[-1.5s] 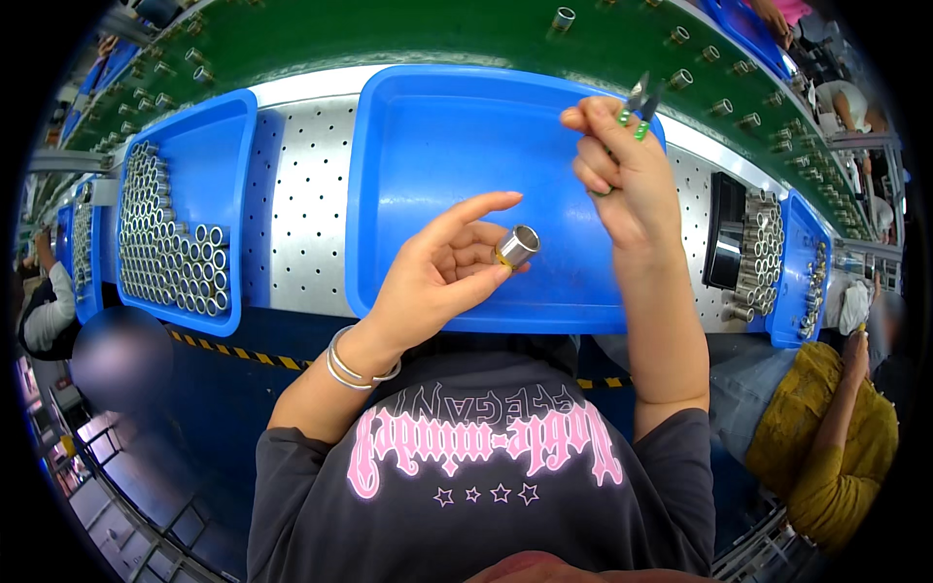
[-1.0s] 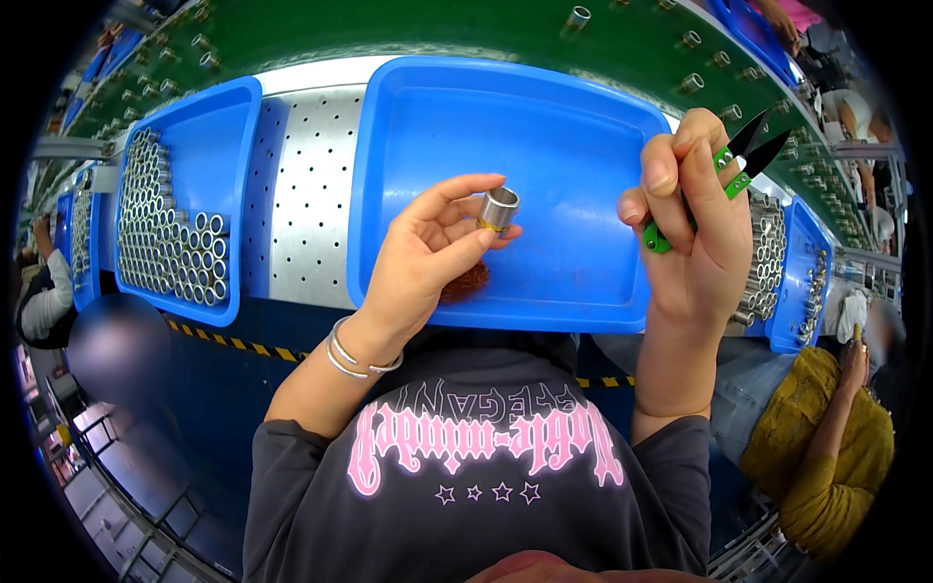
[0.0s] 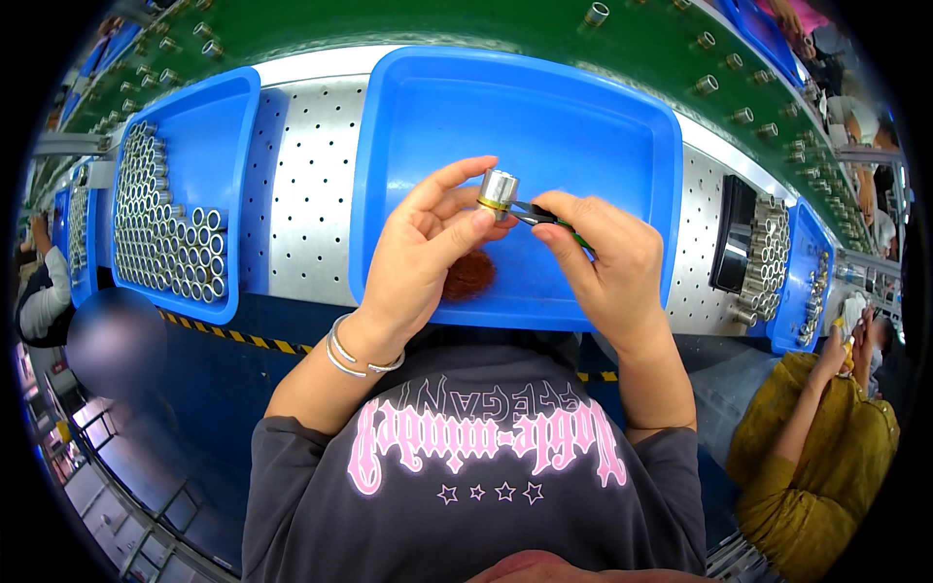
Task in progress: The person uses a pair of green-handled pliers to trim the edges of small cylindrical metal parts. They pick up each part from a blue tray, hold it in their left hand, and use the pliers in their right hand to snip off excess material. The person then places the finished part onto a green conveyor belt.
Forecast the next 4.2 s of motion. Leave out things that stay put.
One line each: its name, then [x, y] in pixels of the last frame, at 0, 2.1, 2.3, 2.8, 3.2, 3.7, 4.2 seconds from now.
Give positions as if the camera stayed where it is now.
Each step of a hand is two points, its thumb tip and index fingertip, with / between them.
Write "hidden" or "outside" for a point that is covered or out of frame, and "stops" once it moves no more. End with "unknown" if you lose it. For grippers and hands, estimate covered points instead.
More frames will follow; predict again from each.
green-handled snips: [551, 222] [641, 244] [637, 248] [629, 260] [653, 255] [610, 241] [607, 246]
metal cylinder with yellow band: [497, 194] [586, 220] [592, 218] [584, 220] [589, 227] [585, 208] [587, 214]
left hand: [490, 213]/[490, 162] [562, 224]/[563, 183] [568, 227]/[568, 179] [567, 243]/[576, 189] [568, 246]/[581, 193] [576, 238]/[566, 171] [579, 247]/[569, 178]
right hand: [539, 229]/[549, 209] [613, 236]/[623, 221] [615, 236]/[622, 225] [613, 250]/[624, 229] [628, 243]/[640, 220] [595, 248]/[603, 225] [595, 248]/[600, 233]

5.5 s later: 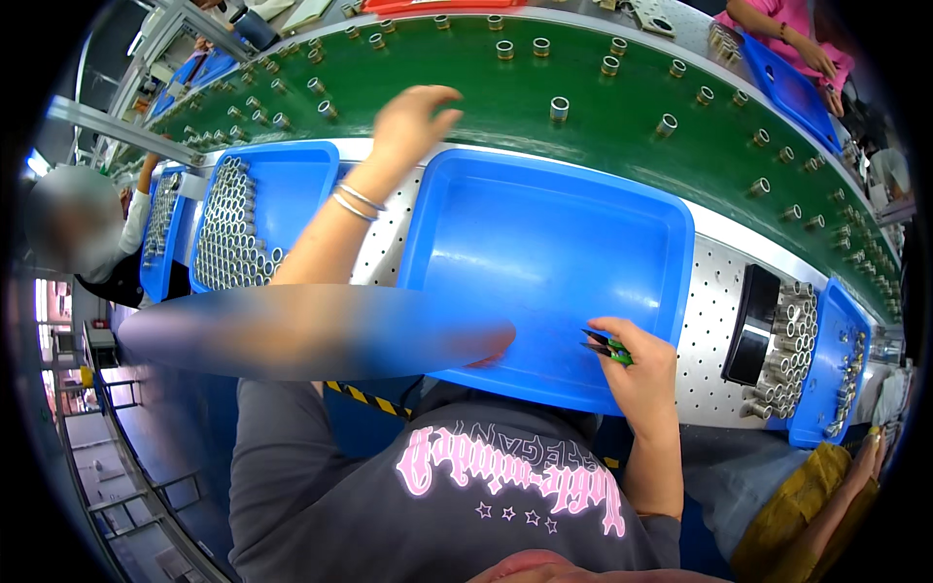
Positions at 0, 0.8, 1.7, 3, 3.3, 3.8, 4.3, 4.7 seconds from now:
green-handled snips: [609, 347] [565, 336] [629, 349] [653, 352] [660, 356] [633, 333] [672, 338] [689, 295]
left hand: [453, 112]/[453, 93] [533, 323]/[579, 290] [562, 337]/[575, 270] [571, 329]/[588, 290] [564, 310]/[579, 274] [573, 339]/[585, 290] [565, 325]/[579, 288] [572, 346]/[589, 297]
right hand: [605, 349]/[601, 323] [566, 340]/[561, 314] [596, 336]/[604, 320] [621, 342]/[618, 346] [623, 344]/[626, 345] [606, 326]/[612, 314] [626, 335]/[625, 332] [649, 286]/[638, 287]

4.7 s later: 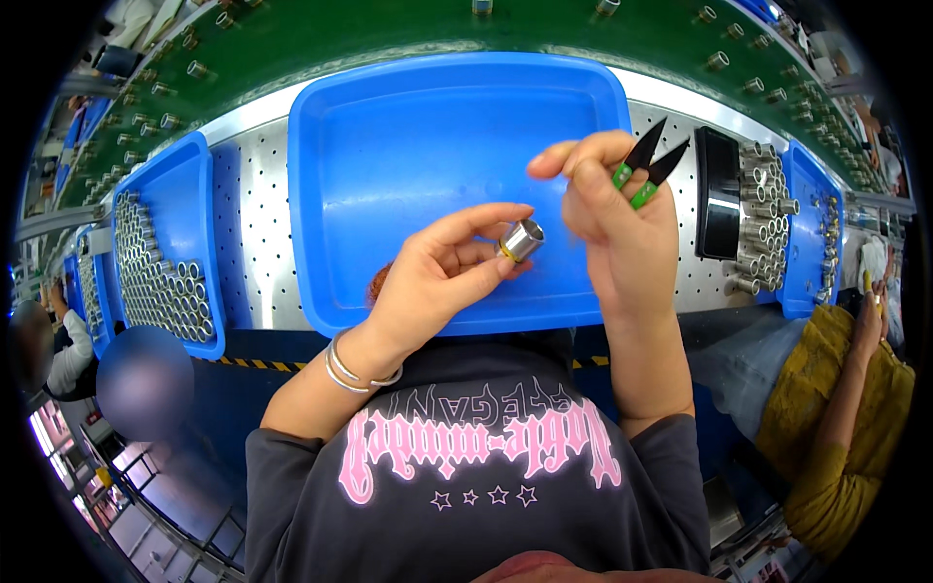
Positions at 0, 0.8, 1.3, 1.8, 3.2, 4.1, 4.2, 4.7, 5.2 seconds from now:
green-handled snips: [643, 168] [702, 194] [534, 232] [531, 233] [492, 232] [556, 236] [557, 237] [548, 251] [576, 255]
metal cylinder with yellow band: [520, 240] [492, 218] [473, 202] [475, 206] [458, 196] [483, 212] [484, 211] [489, 220] [495, 230]
left hand: [510, 263]/[516, 199] [489, 241]/[492, 183] [473, 227]/[466, 171] [476, 236]/[467, 175] [461, 229]/[449, 173] [470, 227]/[477, 180] [482, 236]/[483, 179] [492, 245]/[500, 189] [492, 252]/[510, 204]
right hand: [586, 166]/[572, 171] [696, 205]/[652, 149] [513, 240]/[519, 212] [517, 240]/[524, 220] [498, 238]/[506, 221] [531, 240]/[529, 214] [535, 239]/[531, 214] [535, 241]/[531, 225] [557, 244]/[554, 225]

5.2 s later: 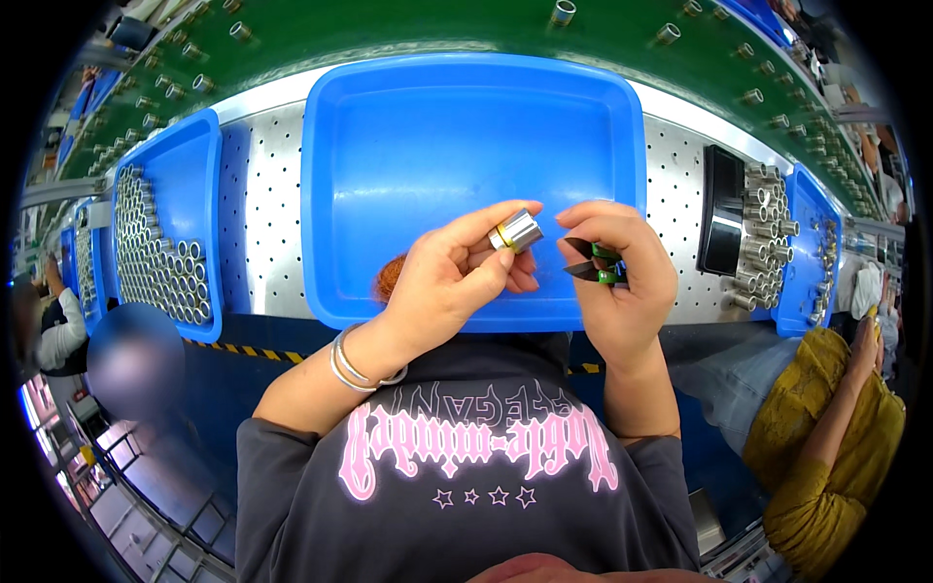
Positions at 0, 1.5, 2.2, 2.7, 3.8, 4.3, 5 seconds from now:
green-handled snips: [598, 262] [585, 245] [655, 34] [642, 81] [548, 220] [570, 221] [597, 209]
metal cylinder with yellow band: [516, 232] [508, 209] [630, 24] [643, 37] stops
left hand: [512, 253]/[532, 206] [506, 246]/[507, 180] [393, 182]/[402, 142] [197, 235]/[191, 219] [461, 233]/[488, 200] [482, 250]/[473, 171] [467, 226]/[491, 182]
right hand: [578, 251]/[580, 230] [546, 241]/[553, 218] [635, 33]/[641, 33] [616, 76]/[617, 75] [504, 229]/[498, 221] [517, 224]/[522, 216] [561, 209]/[552, 212]

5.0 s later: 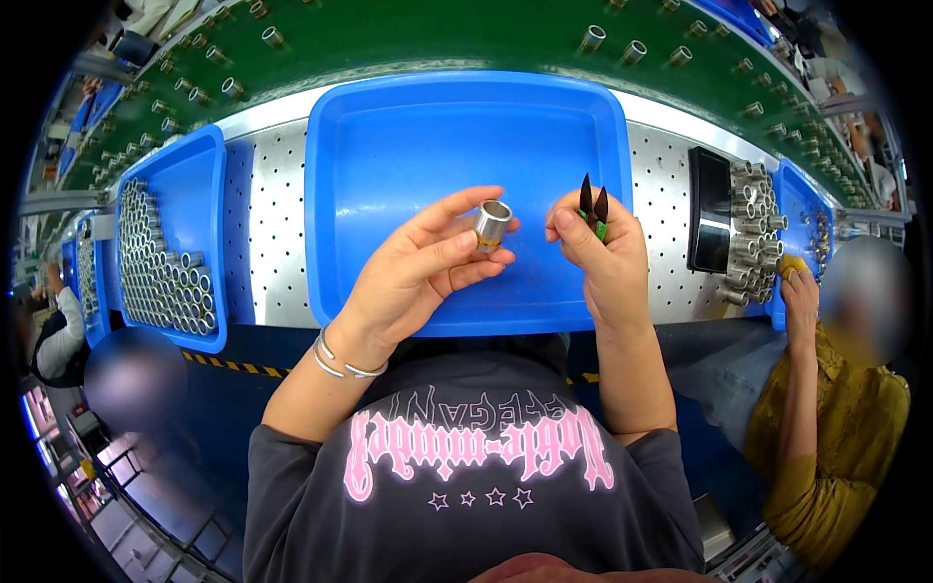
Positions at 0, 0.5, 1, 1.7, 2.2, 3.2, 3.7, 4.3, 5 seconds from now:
green-handled snips: [593, 213] [610, 228] [608, 244] [564, 243] [611, 214] [545, 247] [545, 248] [610, 231] [549, 253]
metal cylinder with yellow band: [491, 224] [486, 215] [482, 214] [479, 214] [476, 213] [472, 213] [476, 216] stops
left hand: [475, 232]/[495, 192] [469, 225]/[486, 186] [469, 229]/[483, 185] [465, 229]/[480, 184] [457, 224]/[473, 182] [463, 231]/[475, 174] [464, 234]/[479, 180] stops
right hand: [560, 214]/[552, 217] [563, 220]/[571, 217] [550, 241]/[560, 238] [515, 248]/[521, 224] [566, 209]/[576, 202] [513, 255]/[514, 242] [501, 264]/[499, 259] [553, 216]/[563, 214] [511, 250]/[512, 229]

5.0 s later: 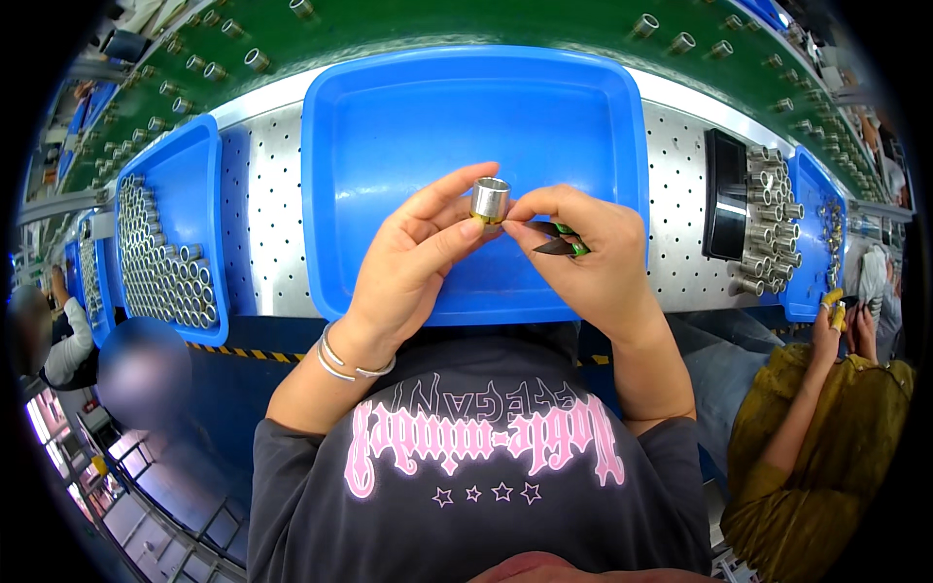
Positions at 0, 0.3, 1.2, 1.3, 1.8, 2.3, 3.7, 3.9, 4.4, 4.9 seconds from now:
green-handled snips: [563, 239] [553, 231] [562, 246] [569, 245] [565, 225] [574, 205] [597, 186] [635, 171] [690, 208] [688, 235]
metal cylinder with yellow band: [488, 203] [494, 204] [495, 206] [496, 208] [497, 212] [499, 209] [521, 254] [513, 229] [485, 205] [487, 207]
left hand: [479, 219]/[488, 167] [487, 221]/[496, 168] [491, 227]/[498, 171] [492, 229]/[499, 172] [493, 240]/[498, 176] [488, 237]/[498, 176] [507, 270]/[519, 176] [499, 259]/[507, 180] [480, 231]/[486, 171] [481, 235]/[485, 172]
right hand: [523, 235]/[524, 214] [532, 241]/[533, 213] [551, 240]/[540, 216] [551, 237]/[543, 213] [548, 211]/[543, 191] [543, 193]/[545, 176] [546, 166]/[561, 162] [580, 157]/[596, 156] [602, 220]/[620, 204] [579, 244]/[607, 223]

